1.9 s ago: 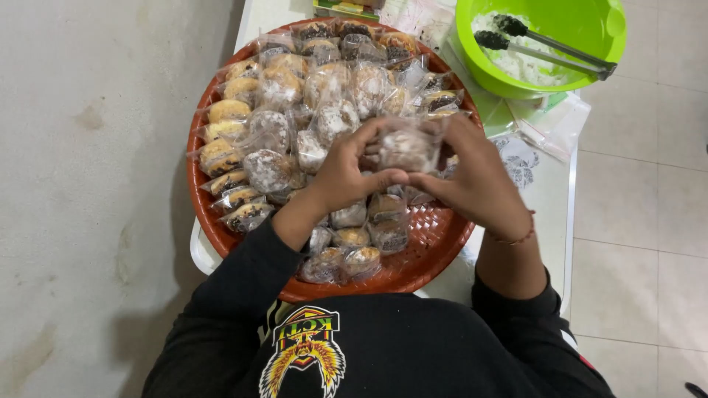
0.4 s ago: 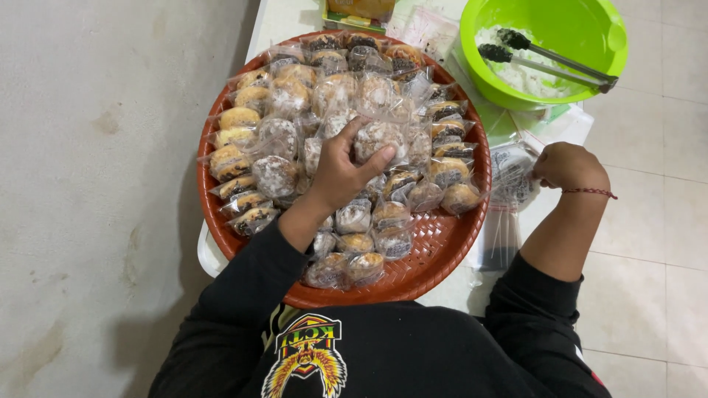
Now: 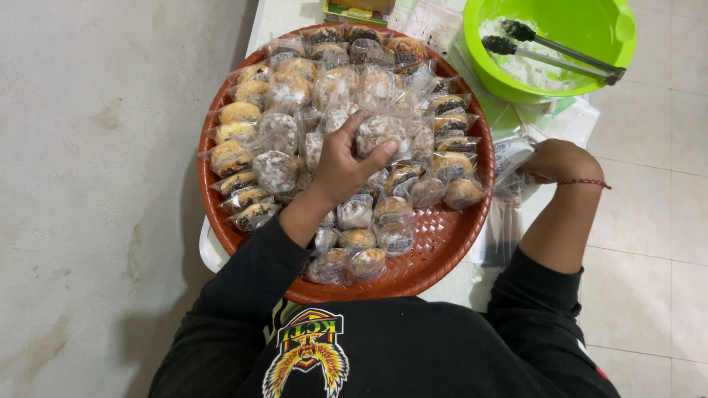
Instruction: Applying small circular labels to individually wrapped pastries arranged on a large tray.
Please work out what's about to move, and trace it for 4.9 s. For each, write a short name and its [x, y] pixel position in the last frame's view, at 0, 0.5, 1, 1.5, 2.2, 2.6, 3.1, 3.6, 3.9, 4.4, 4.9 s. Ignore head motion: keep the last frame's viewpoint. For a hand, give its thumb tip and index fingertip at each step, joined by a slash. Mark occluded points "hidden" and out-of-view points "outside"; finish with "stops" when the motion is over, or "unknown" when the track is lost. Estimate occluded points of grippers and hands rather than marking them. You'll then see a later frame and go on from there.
wrapped powdered pastry: [382, 136] [380, 133] [379, 133] [381, 136] [390, 151] [391, 152] [393, 149] [393, 146] stops
small round printed label: hidden hidden hidden [565, 121] [451, 119] [436, 113] [431, 120] [415, 138] [406, 143] [404, 149] [403, 153]
left hand: [391, 147]/[380, 111] [392, 144]/[376, 113] [393, 145]/[377, 114] [395, 148]/[383, 117] [401, 166]/[400, 135] [406, 172]/[400, 131] [400, 167]/[398, 132] [400, 166]/[397, 129] [400, 165]/[397, 129] [397, 157]/[391, 126] [398, 154]/[394, 124]
right hand: [526, 174]/[539, 175] [537, 164]/[536, 175] [538, 160]/[534, 159] [570, 125]/[575, 139] [464, 125]/[462, 113] [452, 114]/[465, 90] [447, 119]/[457, 111] [432, 137]/[437, 125] [433, 120]/[423, 123] [430, 124]/[415, 137] [428, 131]/[414, 140]

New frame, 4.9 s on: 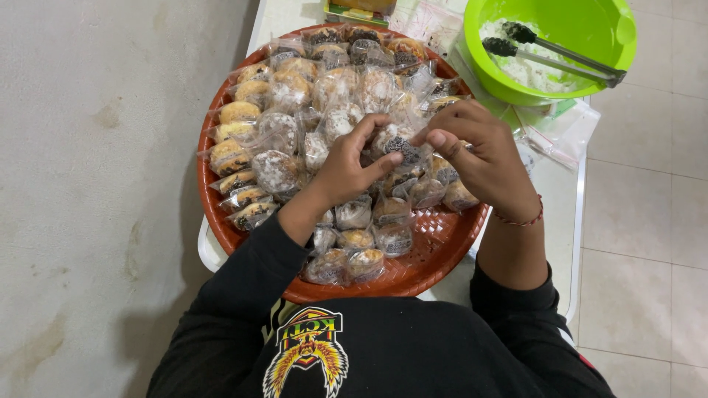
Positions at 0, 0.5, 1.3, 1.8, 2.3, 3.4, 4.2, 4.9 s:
wrapped powdered pastry: [394, 143] [390, 143] [392, 140] [423, 150] [496, 167] [434, 213] stops
small round printed label: [403, 151] [403, 157] hidden hidden [522, 182] [437, 219] stops
left hand: [398, 153]/[394, 123] [397, 154]/[392, 124] [396, 155]/[389, 126] [401, 161]/[396, 118] [399, 152]/[395, 119] [386, 137]/[384, 112] [378, 128]/[380, 112] [391, 143]/[394, 121]
right hand: [428, 130]/[414, 139] [413, 145]/[410, 148] [411, 176]/[422, 91] [427, 178]/[426, 134] [494, 190]/[497, 144] [452, 209]/[450, 172] [389, 140]/[392, 107] [408, 144]/[414, 140]

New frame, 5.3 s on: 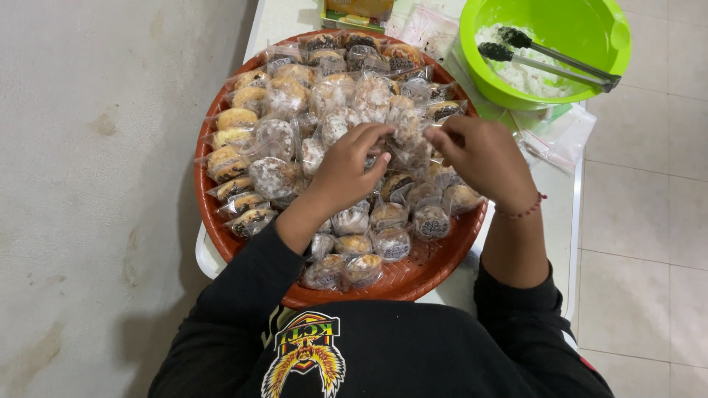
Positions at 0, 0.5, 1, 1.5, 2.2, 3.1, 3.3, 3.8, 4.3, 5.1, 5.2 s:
wrapped powdered pastry: [408, 128] [404, 126] [408, 136] [386, 141] [380, 137] [380, 137] [379, 137] [383, 138] [390, 142] [393, 146] [393, 148]
small round printed label: hidden hidden hidden hidden hidden hidden hidden [554, 138] [497, 122] [410, 127] [405, 130]
left hand: [387, 156]/[393, 132] [388, 157]/[394, 136] [393, 149]/[374, 107] [395, 154]/[382, 134] [391, 147]/[379, 124] [391, 149]/[379, 126] [391, 149]/[380, 126] [394, 155]/[379, 131] [397, 157]/[385, 131] [407, 161]/[392, 132] [404, 162]/[394, 132]
right hand: [426, 136]/[438, 150] [411, 127]/[418, 131] [435, 124]/[436, 125] [429, 138]/[429, 130] [525, 176]/[538, 169] [531, 176]/[529, 177] [533, 170]/[526, 163] [570, 136]/[566, 138] [506, 118]/[542, 115] [417, 127]/[415, 122] [414, 125]/[410, 121]

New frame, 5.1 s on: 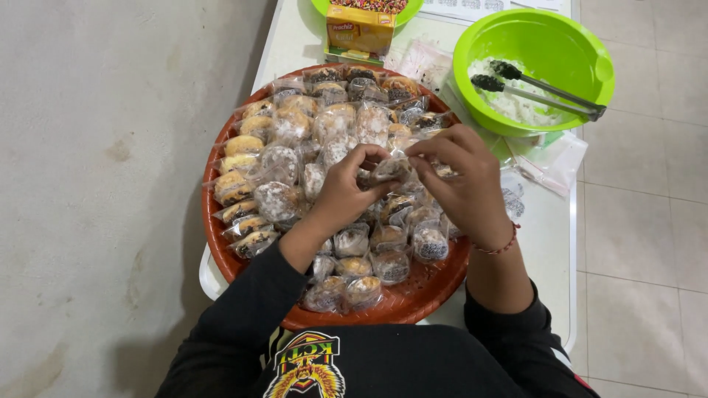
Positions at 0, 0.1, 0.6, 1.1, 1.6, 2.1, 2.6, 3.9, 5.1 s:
wrapped powdered pastry: [389, 170] [390, 172] [394, 170] [389, 168] [384, 168] [383, 168] [383, 167] [406, 131] [448, 211]
small round printed label: [405, 154] [400, 157] [404, 153] [399, 154] [386, 166] hidden hidden [399, 138] hidden
left hand: [403, 185]/[389, 158] [401, 186]/[390, 158] [400, 184]/[390, 159] [400, 182]/[389, 157] [398, 180]/[387, 158] [397, 177]/[388, 160] [397, 179]/[387, 159] [394, 182]/[392, 137] [385, 172]/[388, 152]
right hand: [412, 154]/[409, 149] [408, 152]/[405, 148] [415, 145]/[416, 144] [410, 152]/[407, 142] [395, 160]/[398, 150] [383, 167]/[401, 157] [383, 168]/[405, 161] [387, 154]/[416, 124] [453, 224]/[445, 199]

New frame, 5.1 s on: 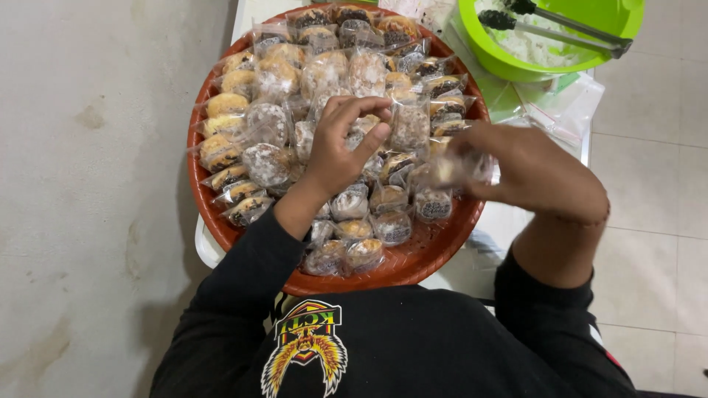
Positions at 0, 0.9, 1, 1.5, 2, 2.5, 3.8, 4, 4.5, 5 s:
wrapped powdered pastry: [456, 169] [427, 232] stops
wrapped powdered brown pastry: [408, 124] [408, 124] [408, 124] [409, 126] [406, 109] [392, 125] [377, 112] stops
left hand: [385, 128]/[388, 105] [381, 120]/[386, 105] [379, 119]/[385, 106] [378, 118]/[386, 107] [378, 116]/[383, 105] [392, 145]/[390, 102] [382, 129]/[375, 97] stops
right hand: [460, 183]/[452, 156] [446, 237]/[429, 213] [441, 227]/[436, 193] [409, 136]/[431, 125] [401, 139]/[425, 112] [396, 160]/[410, 116] [527, 152]/[534, 155] [556, 143]/[526, 150] [517, 159]/[529, 162] [521, 156]/[530, 154]

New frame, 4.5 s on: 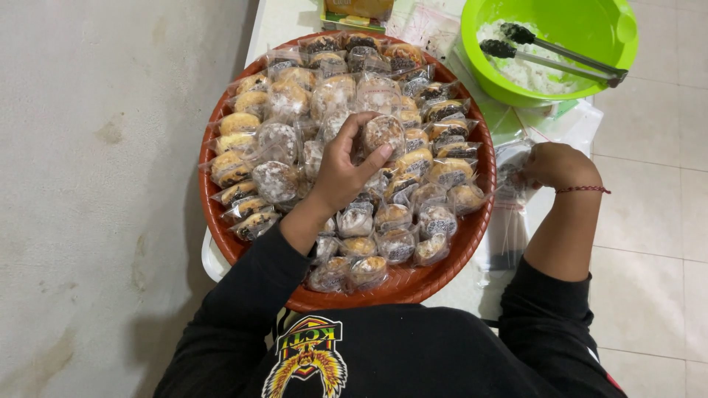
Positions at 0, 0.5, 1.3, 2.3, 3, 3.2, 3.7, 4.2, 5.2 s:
wrapped powdered brown pastry: [383, 135] [383, 136] [381, 138] [384, 138] [381, 137] [382, 137] [390, 146] [391, 156] [390, 164]
small round printed label: hidden hidden hidden hidden hidden hidden [508, 126] [455, 137] [420, 153]
left hand: [388, 150]/[382, 122] [387, 150]/[382, 121] [387, 152]/[383, 123] [389, 152]/[383, 124] [387, 153]/[382, 125] [387, 152]/[382, 124] [395, 160]/[391, 130] [404, 177]/[391, 126] [411, 186]/[411, 140]
right hand: [518, 180]/[530, 184] [522, 178]/[531, 176] [561, 165]/[526, 164] [541, 187]/[533, 175] [537, 177]/[532, 170] [537, 169]/[535, 155] [512, 123]/[519, 123] [453, 149]/[484, 121] [429, 164]/[425, 156]

